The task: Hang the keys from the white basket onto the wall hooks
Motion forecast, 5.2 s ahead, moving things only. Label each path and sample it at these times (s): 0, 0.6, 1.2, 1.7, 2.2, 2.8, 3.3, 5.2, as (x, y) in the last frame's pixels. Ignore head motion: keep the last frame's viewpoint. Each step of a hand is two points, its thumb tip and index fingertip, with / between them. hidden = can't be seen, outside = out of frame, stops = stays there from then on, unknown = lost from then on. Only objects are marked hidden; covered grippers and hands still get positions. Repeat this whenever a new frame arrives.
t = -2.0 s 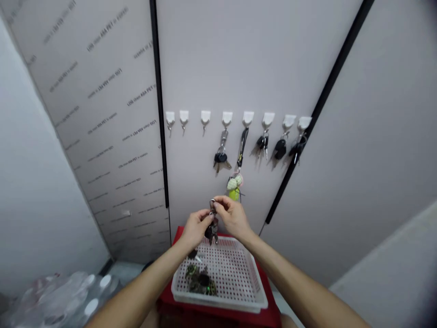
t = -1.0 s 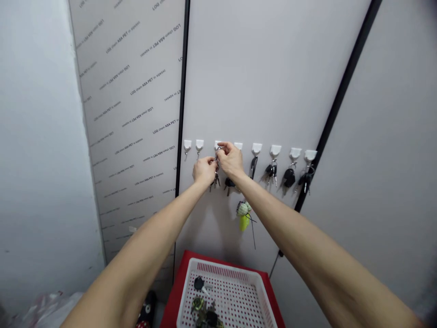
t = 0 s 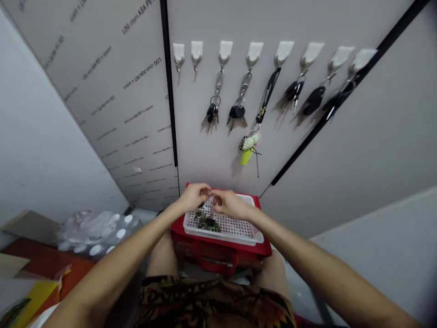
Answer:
key bunch with olive-gold fob: (206, 221) (206, 221) (221, 192) (210, 204) (210, 209) (203, 211) (195, 214) (229, 211)
left hand: (207, 196)/(213, 193) (206, 216)/(213, 207) (215, 197)/(218, 198) (215, 197)/(214, 201) (216, 198)/(217, 201) (203, 196)/(208, 192) (191, 200)/(199, 191) (198, 215)/(202, 216)
right hand: (214, 207)/(206, 199) (218, 201)/(216, 204) (222, 186)/(222, 188) (226, 195)/(223, 185) (227, 196)/(222, 193) (203, 211)/(201, 210) (201, 222)/(191, 218) (232, 224)/(223, 216)

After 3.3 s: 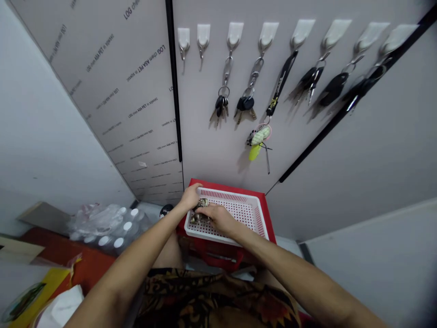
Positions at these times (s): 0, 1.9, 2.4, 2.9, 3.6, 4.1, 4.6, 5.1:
small black-headed key on ring: hidden hidden (211, 160) (198, 67) (200, 73) stops
key bunch with olive-gold fob: (200, 210) (235, 208) (238, 213) (238, 213) (238, 213) (236, 216) (222, 196) (213, 172)
left hand: (195, 196)/(203, 187) (203, 211)/(207, 213) (211, 152)/(212, 145) (187, 65)/(202, 51) (219, 204)/(226, 199) (228, 216)/(231, 216) (230, 185)/(228, 187) (212, 157)/(212, 158)
right hand: (205, 218)/(196, 215) (238, 222)/(228, 214) (217, 153)/(214, 156) (202, 45)/(198, 44) (236, 203)/(229, 203) (237, 213)/(236, 214) (229, 197)/(222, 197) (220, 165)/(220, 169)

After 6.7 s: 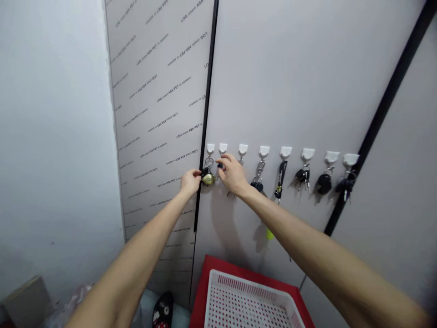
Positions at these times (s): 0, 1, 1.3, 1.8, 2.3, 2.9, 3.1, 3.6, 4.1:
key bunch with silver clip and ring: (240, 163) (240, 163) (240, 163) (240, 163) (238, 177) (252, 287) (269, 306) (269, 306) hidden
small black-headed key on ring: (220, 165) (220, 165) (220, 165) (220, 165) (220, 165) (220, 165) (220, 165) (222, 145) (245, 322)
key bunch with olive-gold fob: (208, 176) (220, 185) (220, 185) (212, 179) (210, 162) (233, 267) (249, 321) stops
round black keys with silver clasp: (258, 181) (258, 181) (258, 181) (258, 181) (258, 181) (258, 181) (258, 181) (266, 161) (263, 303)
left hand: (199, 177)/(201, 173) (325, 238)/(276, 175) (383, 291)/(304, 190) (217, 192)/(211, 180) (208, 169)/(211, 165) (231, 258)/(239, 251) (238, 217)/(239, 210) (230, 151)/(228, 153) (254, 272)/(257, 264)
right hand: (221, 168)/(215, 162) (353, 232)/(380, 185) (402, 287)/(417, 208) (265, 215)/(257, 207) (241, 169)/(239, 172) (255, 273)/(255, 280) (267, 205)/(262, 200) (271, 156)/(267, 156) (281, 259)/(273, 257)

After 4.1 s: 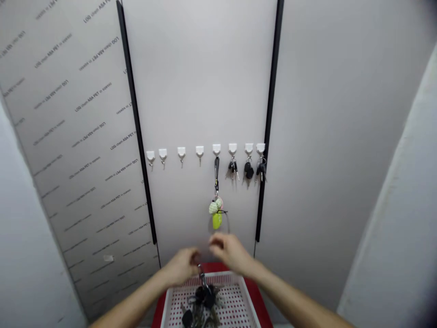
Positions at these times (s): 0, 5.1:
bunch of black-headed keys: (262, 169) (248, 141)
left hand: (197, 265)/(202, 257) (193, 316)/(198, 309)
right hand: (216, 245)/(210, 246) (245, 139)/(244, 139)

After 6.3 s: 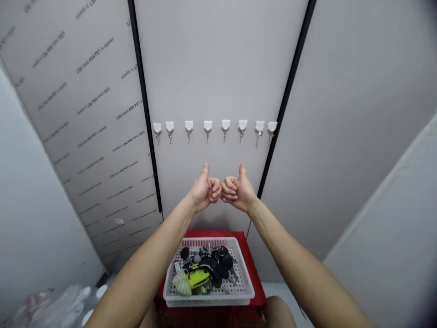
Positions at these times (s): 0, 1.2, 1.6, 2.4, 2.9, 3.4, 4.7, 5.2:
keys with chunky black fob: hidden hidden hidden hidden hidden hidden (218, 259) (234, 219)
bunch of black-headed keys: hidden hidden (221, 253) (252, 186) (269, 144) (273, 142) (269, 149) (269, 149)
left hand: (206, 165)/(212, 190) (211, 265)/(214, 254) (217, 257)/(219, 242) (250, 186)/(252, 184) (270, 153)/(275, 144) (274, 157)/(278, 143) (212, 259)/(219, 251) (231, 225)/(233, 222)
right hand: (243, 165)/(236, 189) (223, 259)/(219, 259) (226, 250)/(228, 256) (260, 179)/(258, 180) (280, 137)/(278, 136) (283, 133)/(280, 132) (226, 256)/(218, 253) (238, 215)/(237, 212)

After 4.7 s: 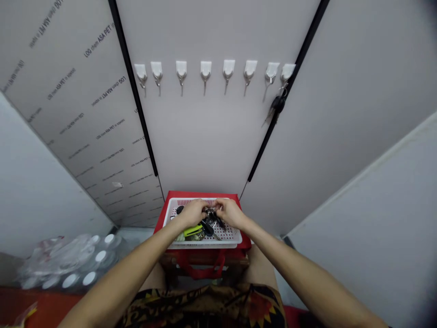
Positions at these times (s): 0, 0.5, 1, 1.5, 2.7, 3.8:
keys with chunky black fob: (212, 215) (229, 179) (232, 166) (269, 89) (261, 105) (261, 105)
left hand: (206, 214)/(212, 208) (226, 183)/(228, 180) (240, 150)/(238, 152) (268, 96)/(273, 77) (197, 214)/(205, 207) (207, 187)/(209, 188)
right hand: (219, 212)/(212, 209) (233, 174)/(233, 171) (243, 157)/(239, 153) (282, 68)/(282, 73) (214, 219)/(212, 218) (226, 180)/(225, 175)

